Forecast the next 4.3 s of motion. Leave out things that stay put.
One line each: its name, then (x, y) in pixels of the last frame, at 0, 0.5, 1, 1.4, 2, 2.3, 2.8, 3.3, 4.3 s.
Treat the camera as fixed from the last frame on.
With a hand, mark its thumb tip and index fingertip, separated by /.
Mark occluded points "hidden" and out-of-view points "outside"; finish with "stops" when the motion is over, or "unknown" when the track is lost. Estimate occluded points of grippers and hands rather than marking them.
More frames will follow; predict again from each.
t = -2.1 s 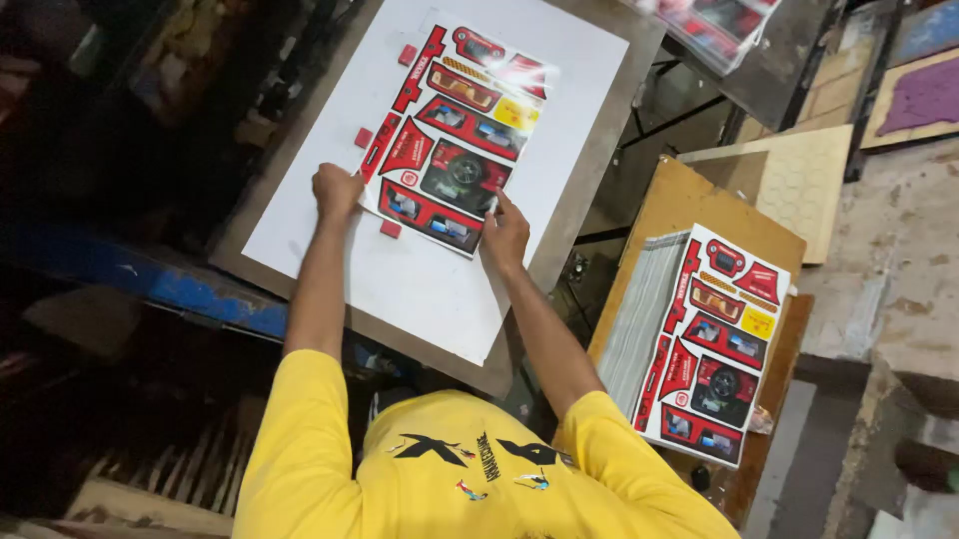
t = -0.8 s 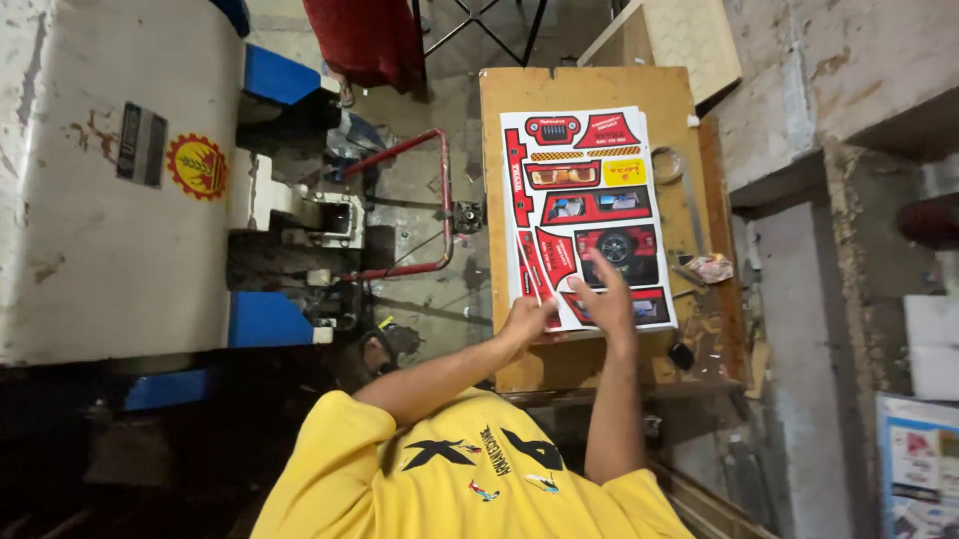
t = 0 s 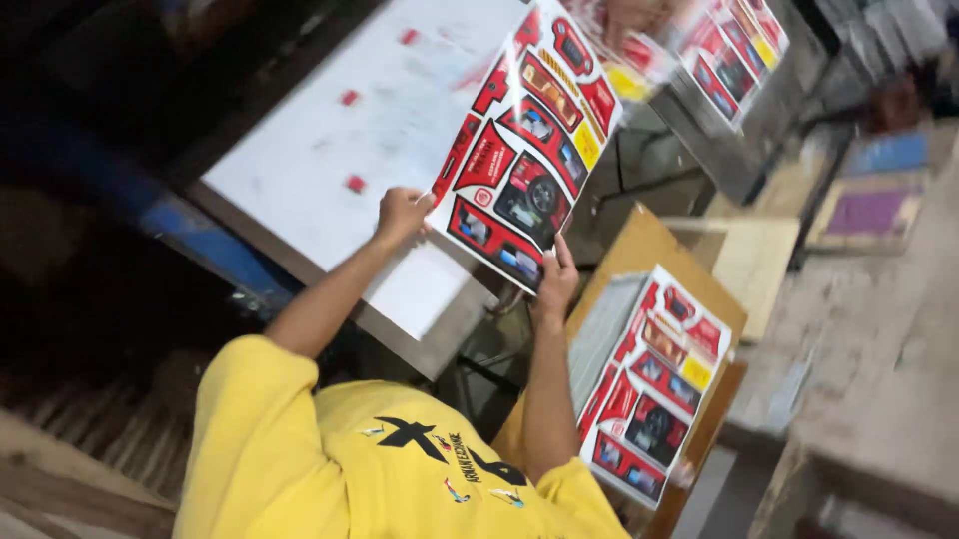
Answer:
red car sticker sheet: (524, 150) (407, 101) hidden hidden hidden (443, 103) (443, 103) hidden hidden
red car sticker sheet: (656, 386) (656, 386) (656, 386) (706, 397) (679, 358) (594, 201) (468, 131) (756, 92) (756, 92)
red car sticker sheet: hidden hidden hidden hidden (668, 390) (668, 390) (668, 390) (668, 390) (694, 391)
left hand: (435, 196)/(432, 212) (298, 137)/(281, 129) (543, 364)/(547, 354) (602, 447)/(606, 440) (645, 395)/(653, 383) (505, 257)/(502, 270) (374, 139)/(365, 147) (405, 223)/(412, 229) (653, 437)/(650, 436)
right hand: (545, 253)/(556, 234) (447, 210)/(460, 183) (612, 399)/(652, 390) (631, 415)/(655, 393) (649, 442)/(645, 436) (604, 319)/(607, 295) (480, 219)/(493, 197) (613, 381)/(644, 367) (695, 495)/(720, 497)

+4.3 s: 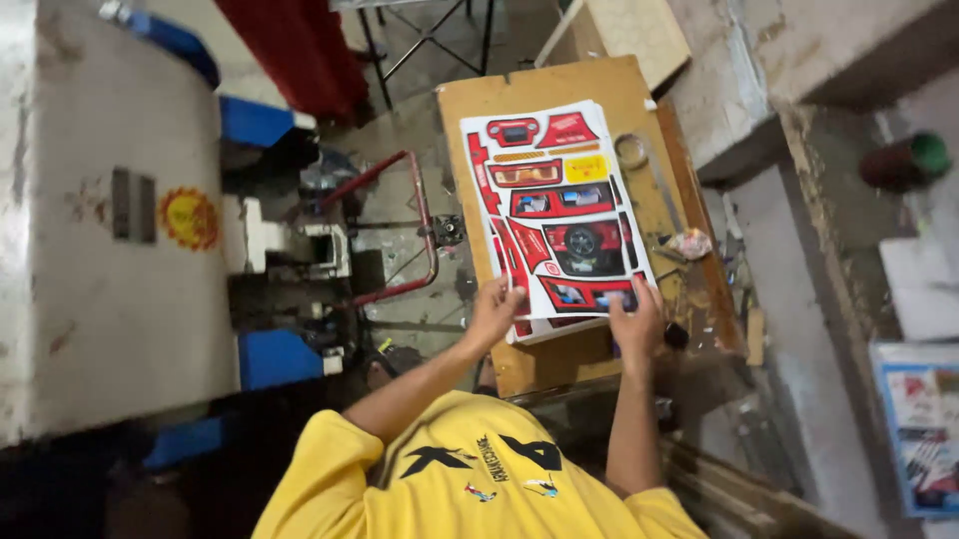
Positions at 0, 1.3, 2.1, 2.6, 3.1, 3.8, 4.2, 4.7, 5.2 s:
red car sticker sheet: (551, 213) outside outside outside outside outside hidden hidden hidden
red car sticker sheet: hidden (431, 242) (550, 207) (521, 206) (173, 200) outside stops
left hand: (521, 291)/(525, 290) (80, 329)/(46, 325) (518, 315)/(517, 303) (481, 275)/(469, 241) (190, 296)/(209, 312) (56, 352)/(71, 351) (396, 322)/(404, 316) (509, 323)/(503, 303) (501, 332)/(507, 325)
right hand: (615, 296)/(636, 276) (313, 277)/(293, 255) (509, 282)/(517, 249) (583, 283)/(592, 269) (309, 245)/(310, 222) (309, 276)/(287, 258) (497, 301)/(515, 262) (503, 298)/(511, 259) (591, 259)/(637, 235)

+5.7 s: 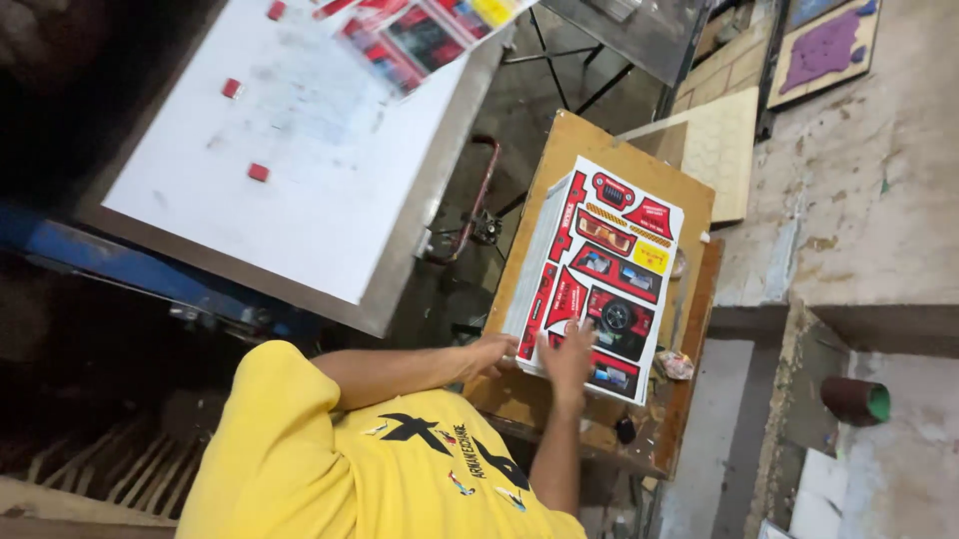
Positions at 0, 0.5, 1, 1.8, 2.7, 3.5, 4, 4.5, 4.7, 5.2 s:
red car sticker sheet: (604, 279) (608, 279) (630, 269) (590, 250) (303, 86) hidden hidden hidden outside outside
red car sticker sheet: hidden hidden hidden (625, 292) (625, 292) (625, 292) (596, 268) (574, 238) (430, 150) (187, 26)
left hand: (512, 345)/(522, 344) (507, 354)/(513, 348) (524, 319)/(530, 318) (525, 275)/(533, 276) (212, 129)/(211, 141) (493, 355)/(494, 351) (507, 318)/(513, 322) (513, 277)/(519, 251) (360, 197)/(368, 203) (176, 100)/(173, 110)
right hand: (537, 337)/(577, 317) (537, 328)/(557, 309) (557, 326)/(563, 332) (588, 344)/(606, 335) (350, 160)/(349, 135) (519, 333)/(555, 300) (528, 313)/(551, 287) (587, 341)/(576, 330) (492, 251)/(494, 222) (329, 150)/(341, 121)

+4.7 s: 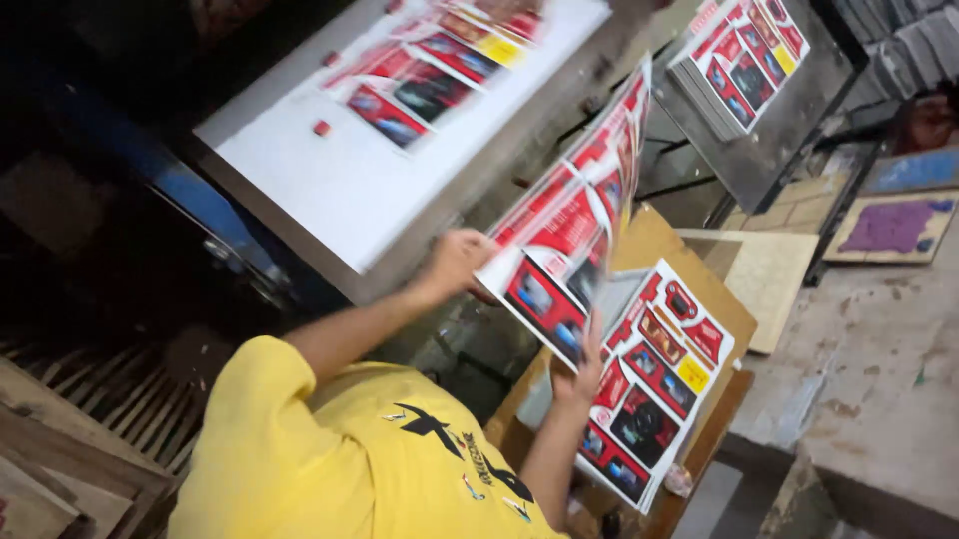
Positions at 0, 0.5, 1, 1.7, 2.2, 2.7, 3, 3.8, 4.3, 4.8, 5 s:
red car sticker sheet: (572, 232) (471, 119) (760, 72) stops
red car sticker sheet: (653, 383) (653, 383) (653, 383) (644, 357) (658, 333) (526, 133) (478, 122) hidden hidden (762, 56) (762, 56)
red car sticker sheet: hidden hidden hidden hidden (658, 382) (658, 382) (658, 382) (658, 382) (674, 362) (668, 272) (587, 161)
left hand: (492, 248)/(495, 255) (354, 101)/(346, 107) (436, 265)/(447, 273) (599, 397)/(587, 410) (644, 374)/(641, 366) (405, 126)/(400, 138) (357, 100)/(347, 99) (566, 402)/(565, 397) (629, 403)/(631, 405) (610, 323)/(614, 317) (502, 201)/(504, 215)
right hand: (583, 334)/(592, 307) (466, 188)/(486, 166) (586, 389)/(615, 374) (616, 391)/(636, 371) (643, 429)/(639, 419) (496, 206)/(525, 188) (455, 183)/(483, 157) (591, 400)/(623, 379) (648, 417)/(673, 399) (644, 370)/(633, 355) (606, 273)/(618, 252)

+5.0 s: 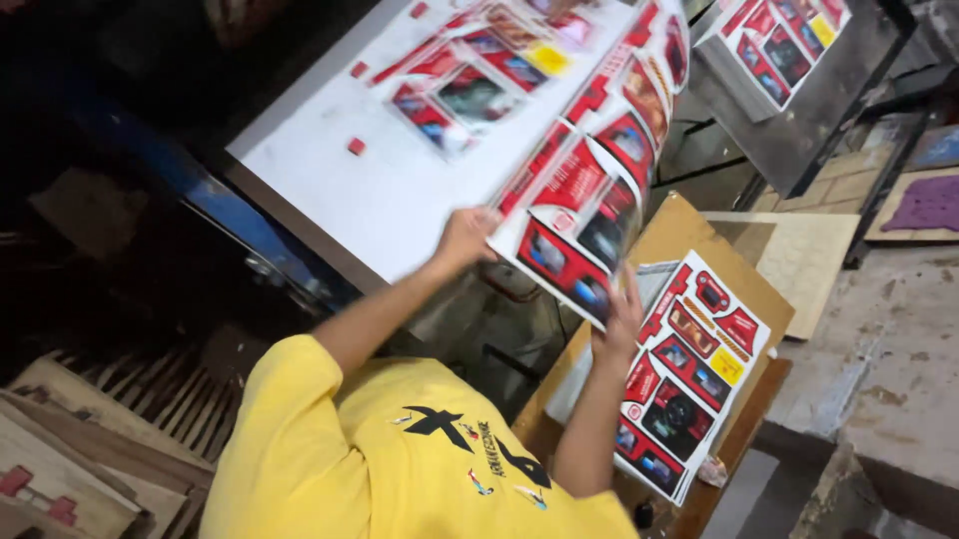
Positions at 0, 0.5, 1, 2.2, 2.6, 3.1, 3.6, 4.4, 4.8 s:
red car sticker sheet: (587, 172) (440, 69) outside stops
red car sticker sheet: (686, 377) (686, 377) (686, 377) (645, 315) (569, 136) (459, 92) hidden hidden (796, 29)
red car sticker sheet: hidden hidden hidden (681, 371) (681, 371) (681, 371) (681, 371) (668, 343) (642, 265)
left hand: (500, 216)/(503, 230) (363, 118)/(356, 119) (464, 273)/(469, 273) (633, 374)/(635, 375) (451, 165)/(441, 181) (335, 102)/(326, 104) (522, 289)/(527, 291) (642, 408)/(639, 410) (601, 292)/(598, 293)
right hand: (611, 287)/(625, 263) (470, 184)/(492, 164) (614, 397)/(646, 387) (644, 404)/(631, 398) (571, 233)/(584, 211) (481, 188)/(496, 166) (610, 386)/(654, 370) (694, 463)/(718, 464) (659, 352)/(655, 332)

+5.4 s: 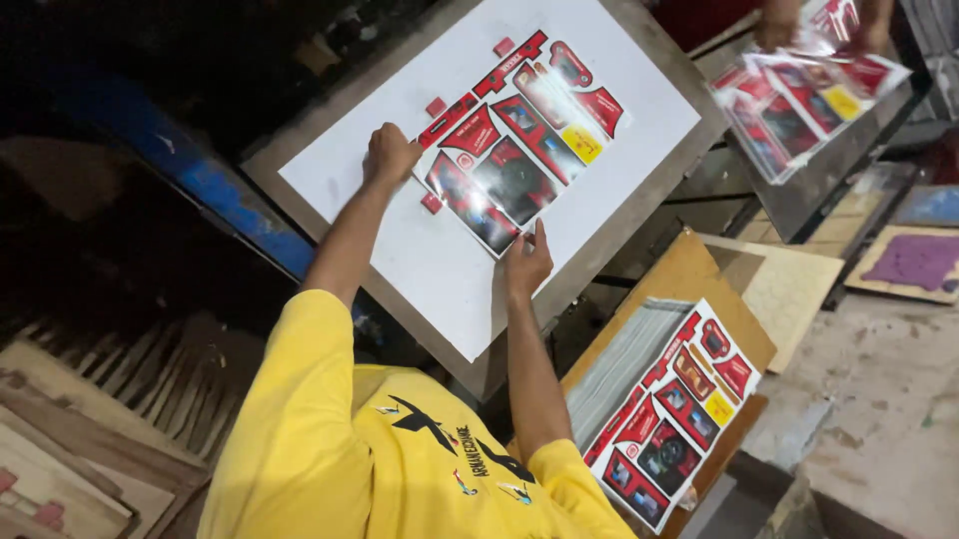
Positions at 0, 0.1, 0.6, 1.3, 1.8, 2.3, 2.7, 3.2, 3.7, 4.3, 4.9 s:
red car sticker sheet: (518, 142) (509, 130) hidden hidden (836, 95) (836, 95) (836, 95) (836, 95) (836, 95) (836, 95) hidden
red car sticker sheet: (674, 415) (674, 415) (674, 415) (680, 392) (683, 318) (532, 144) (497, 105) hidden hidden (475, 103) (475, 103)
red car sticker sheet: hidden hidden hidden hidden (681, 407) (681, 407) (681, 407) (681, 407) (680, 387) (661, 329) (544, 145)
left hand: (417, 146)/(402, 145) (399, 143)/(377, 139) (555, 363)/(557, 364) (640, 441)/(626, 455) (658, 378)/(655, 380) (441, 132)/(437, 141) (386, 117)/(363, 103) (579, 378)/(582, 367) (651, 471)/(646, 449) (653, 390)/(661, 381) (454, 131)/(445, 132)
right hand: (522, 237)/(541, 219) (522, 247)/(540, 226) (631, 445)/(663, 438) (682, 468)/(700, 453) (672, 436)/(677, 416) (525, 220)/(554, 204) (564, 264)/(584, 240) (641, 438)/(674, 432) (664, 449)/(684, 434) (670, 428)/(678, 411) (547, 230)/(556, 211)

